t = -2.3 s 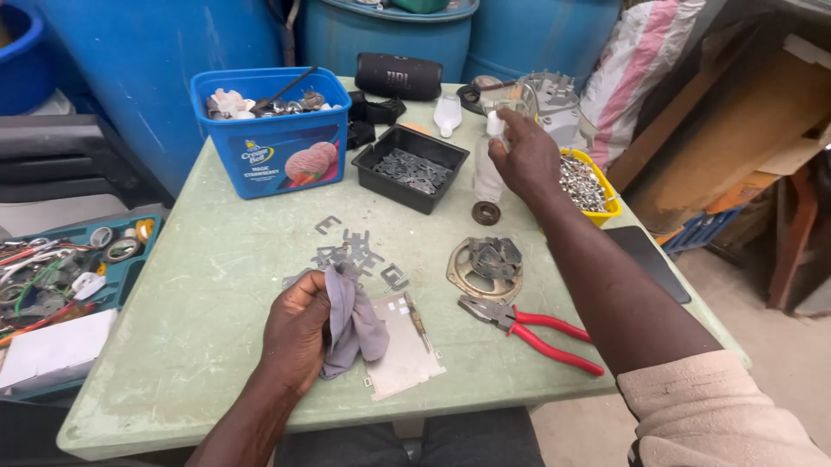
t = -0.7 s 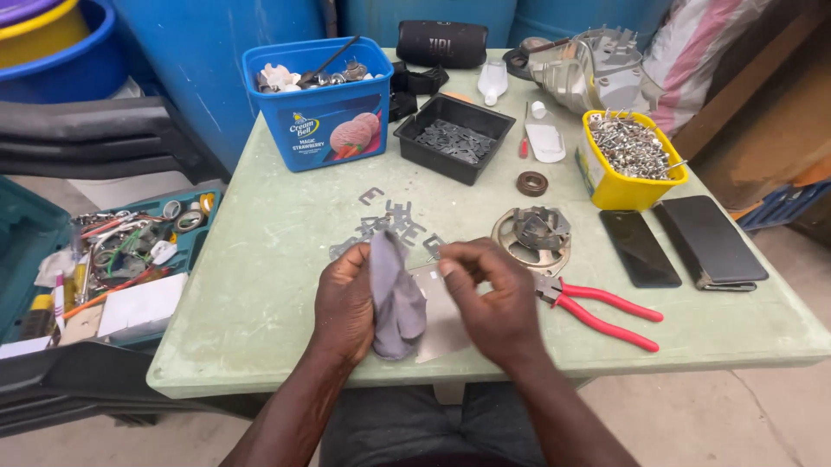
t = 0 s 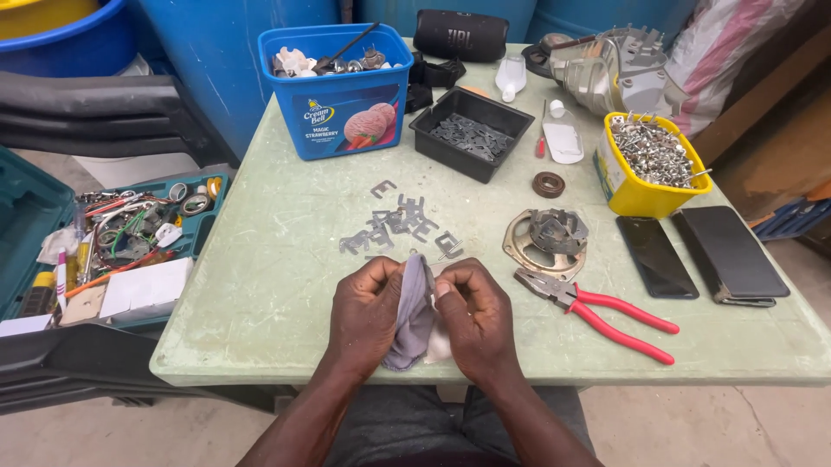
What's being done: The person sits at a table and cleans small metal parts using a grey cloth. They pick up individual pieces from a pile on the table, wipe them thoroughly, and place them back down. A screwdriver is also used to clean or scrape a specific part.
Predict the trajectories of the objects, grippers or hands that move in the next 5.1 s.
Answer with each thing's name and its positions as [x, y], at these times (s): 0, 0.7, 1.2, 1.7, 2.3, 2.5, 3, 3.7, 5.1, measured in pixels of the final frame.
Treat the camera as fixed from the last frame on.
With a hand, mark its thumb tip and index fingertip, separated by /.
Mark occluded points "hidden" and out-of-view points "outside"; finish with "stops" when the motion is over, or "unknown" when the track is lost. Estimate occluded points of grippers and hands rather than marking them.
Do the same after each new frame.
grey cloth: [412, 314] [424, 325] [419, 324] [419, 332] [411, 311] [420, 319] [423, 336] [425, 328] [388, 297]
E-shaped metal piece: [430, 275] [441, 271] [435, 271] [427, 271] [448, 266] [441, 263] [438, 274] [435, 278] [484, 271]
left hand: [409, 264]/[415, 292] [421, 275]/[434, 278] [406, 261]/[430, 289] [418, 272]/[428, 278] [384, 269]/[401, 270] [404, 289]/[424, 278] [434, 283]/[441, 294] [417, 273]/[430, 297] [349, 254]/[374, 245]
right hand: [444, 282]/[436, 284] [449, 276]/[448, 286] [448, 279]/[450, 277] [432, 289]/[439, 294] [454, 282]/[460, 275] [452, 277]/[457, 274] [451, 276]/[450, 269] [443, 280]/[447, 293] [498, 284]/[500, 288]

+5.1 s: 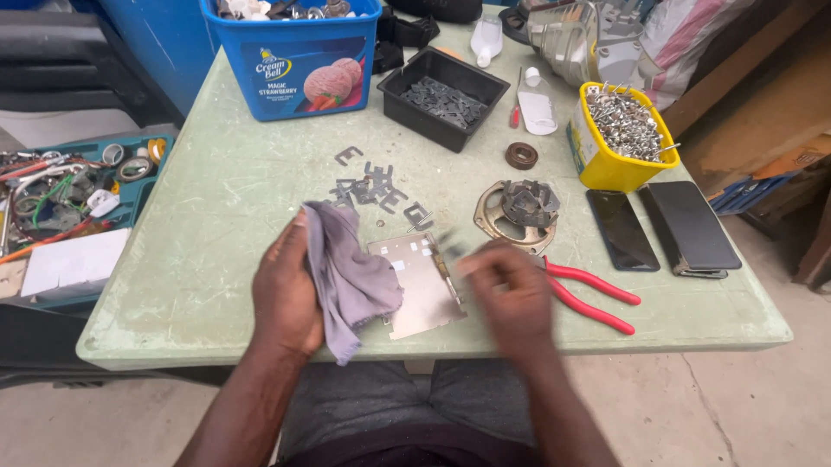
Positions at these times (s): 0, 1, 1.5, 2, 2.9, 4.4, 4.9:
grey cloth: [348, 275] [285, 254] [317, 263] [354, 279] [376, 285] [371, 288] [377, 297]
E-shaped metal piece: [418, 217] [414, 215] [397, 205] [364, 260] [393, 271] hidden hidden
left hand: [305, 228]/[332, 219] [258, 218]/[258, 188] [287, 231]/[308, 208] [344, 241]/[346, 268] [376, 255]/[388, 258] [365, 248]/[383, 281] [383, 267]/[372, 287]
right hand: [464, 260]/[466, 264] [425, 224]/[433, 225] [407, 225]/[417, 223] [370, 272]/[366, 261] [399, 278]/[414, 275] [382, 298]/[405, 300] [394, 295]/[417, 298]

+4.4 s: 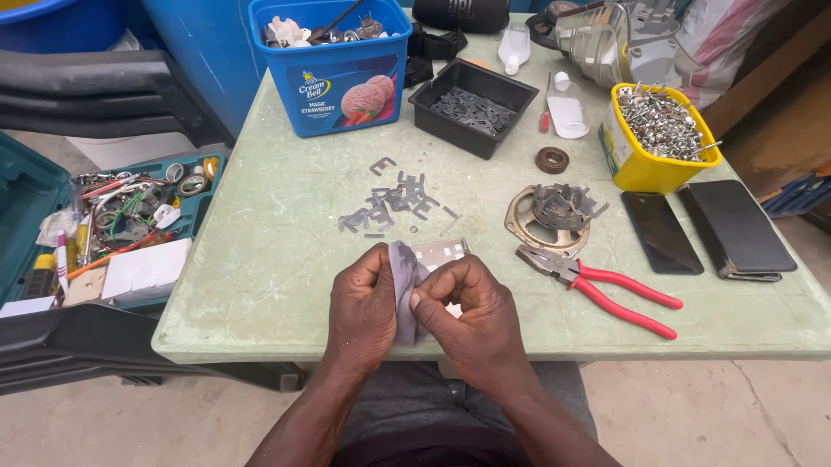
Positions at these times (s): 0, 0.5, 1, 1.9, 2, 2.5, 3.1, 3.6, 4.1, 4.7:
grey cloth: [404, 288] [409, 296] [413, 300] [417, 296] [413, 289] [420, 295] [419, 302] stops
E-shaped metal piece: hidden hidden [423, 265] [449, 273] [466, 254] [442, 265] [427, 274] [423, 282] stops
left hand: [398, 250]/[414, 281] [414, 267]/[405, 286] [409, 275]/[433, 270] [416, 274]/[447, 276] [388, 257]/[426, 250] [385, 255]/[418, 248] [418, 277]/[422, 255] [412, 281]/[420, 253] [412, 288]/[423, 252] [418, 286]/[422, 243]
right hand: [414, 297]/[436, 299] [425, 295]/[448, 297] [431, 285]/[456, 283] [462, 281]/[467, 274] [483, 270]/[489, 265] [450, 277]/[455, 278] [470, 277]/[484, 261] [483, 284]/[480, 273] [464, 275]/[450, 259] [465, 274]/[473, 236]

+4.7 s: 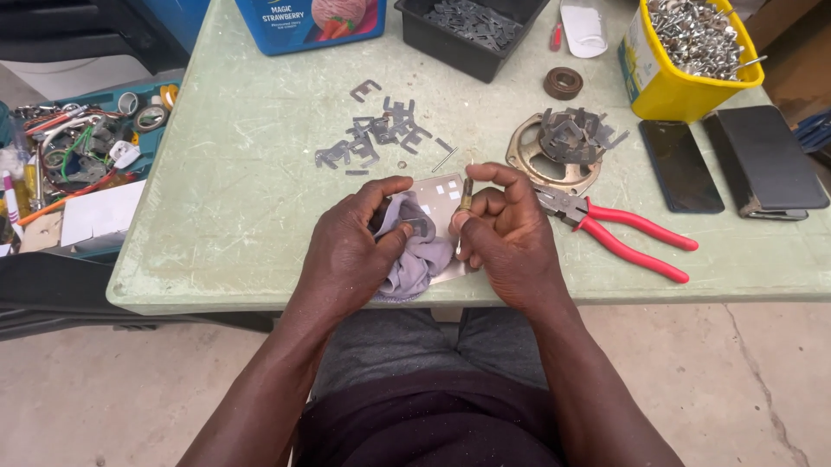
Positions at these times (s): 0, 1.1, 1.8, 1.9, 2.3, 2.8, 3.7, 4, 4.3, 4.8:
grey cloth: [413, 253] [401, 250] [401, 228] [400, 229] [399, 229] [400, 228] [388, 196] [364, 163] [316, 119] [256, 83]
small brass-coloured screwdriver: [465, 204] [456, 185] [456, 171] [454, 172] [453, 173] [482, 160] [603, 146] [639, 141] [632, 139] [396, 109]
E-shaped metal piece: [417, 227] [421, 220] [427, 200] [425, 201] [426, 200] [427, 197] [398, 192] [390, 191] [380, 189] [380, 189]
left hand: [406, 231]/[411, 182] [409, 232]/[418, 188] [415, 207]/[439, 174] [416, 205]/[440, 173] [416, 203]/[441, 173] [413, 203]/[439, 167] [387, 132]/[405, 112] [343, 87]/[354, 60] [294, 33]/outside outside
right hand: [460, 217]/[469, 174] [443, 184]/[447, 193] [450, 170]/[446, 181] [448, 172]/[444, 182] [443, 176]/[442, 183] [465, 160]/[458, 176] [529, 150]/[531, 145] [601, 132]/[605, 128] [601, 111]/[607, 121] [378, 123]/[383, 116]

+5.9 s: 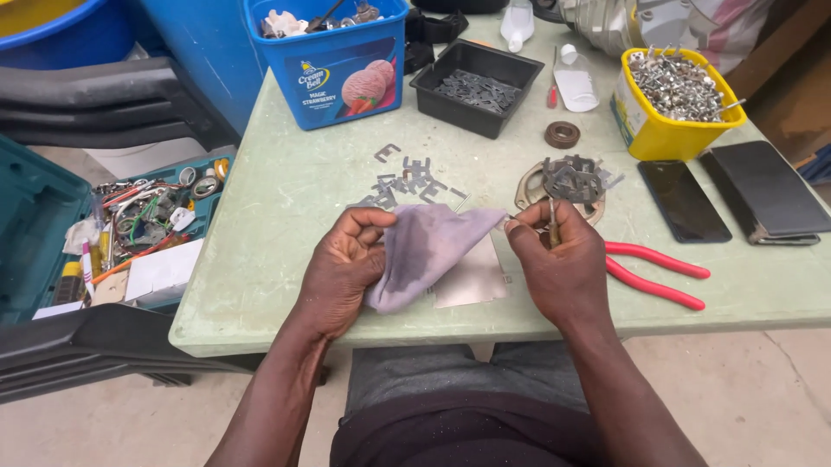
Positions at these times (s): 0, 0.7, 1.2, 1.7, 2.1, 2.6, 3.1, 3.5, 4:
grey cloth: [426, 249] [417, 279] [419, 280] [426, 276] [424, 279] [419, 284] [413, 275] [414, 279] [415, 285]
small brass-coloured screwdriver: [553, 227] [484, 258] [486, 264] [486, 260] [481, 263] [466, 280] [461, 284] [469, 276] [475, 271]
E-shaped metal piece: [508, 221] [429, 267] [436, 274] [438, 261] [433, 266] [427, 276] [415, 271] [428, 277] [425, 274]
left hand: [401, 256]/[391, 221] [415, 256]/[426, 262] [422, 258]/[424, 288] [441, 273]/[440, 280] [412, 254]/[424, 284] [431, 275]/[430, 266] [391, 246]/[408, 273] [425, 257]/[424, 265] [401, 231]/[422, 283]
right hand: [515, 235]/[521, 229] [444, 259]/[439, 259] [444, 262]/[445, 267] [449, 256]/[451, 267] [446, 261]/[440, 268] [427, 283]/[432, 281] [420, 288]/[422, 282] [441, 274]/[430, 272] [438, 273]/[437, 270]

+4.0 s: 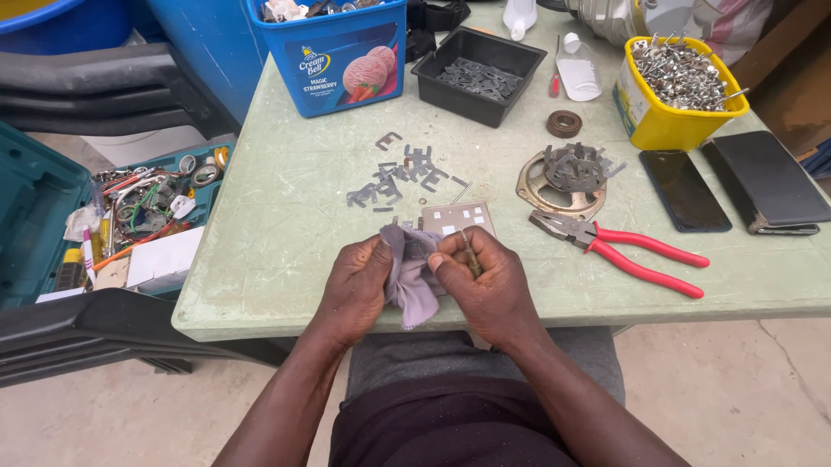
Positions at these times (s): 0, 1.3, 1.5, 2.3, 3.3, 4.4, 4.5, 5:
small brass-coloured screwdriver: [473, 259] [501, 264] [498, 262] [486, 257] [477, 262] [476, 268] [470, 280] [466, 284]
E-shaped metal piece: [423, 262] [450, 258] [445, 254] [434, 254] [424, 249] [418, 252] [421, 259] [422, 257]
left hand: [399, 219]/[420, 270] [423, 247]/[434, 264] [414, 242]/[418, 251] [417, 236]/[412, 275] [409, 247]/[423, 259] [389, 230]/[406, 220] [396, 233]/[416, 225] [402, 256]/[415, 237]
right hand: [436, 262]/[435, 258] [463, 253]/[461, 244] [461, 252]/[460, 242] [450, 256]/[444, 246] [437, 260]/[444, 258] [439, 265]/[437, 263] stops

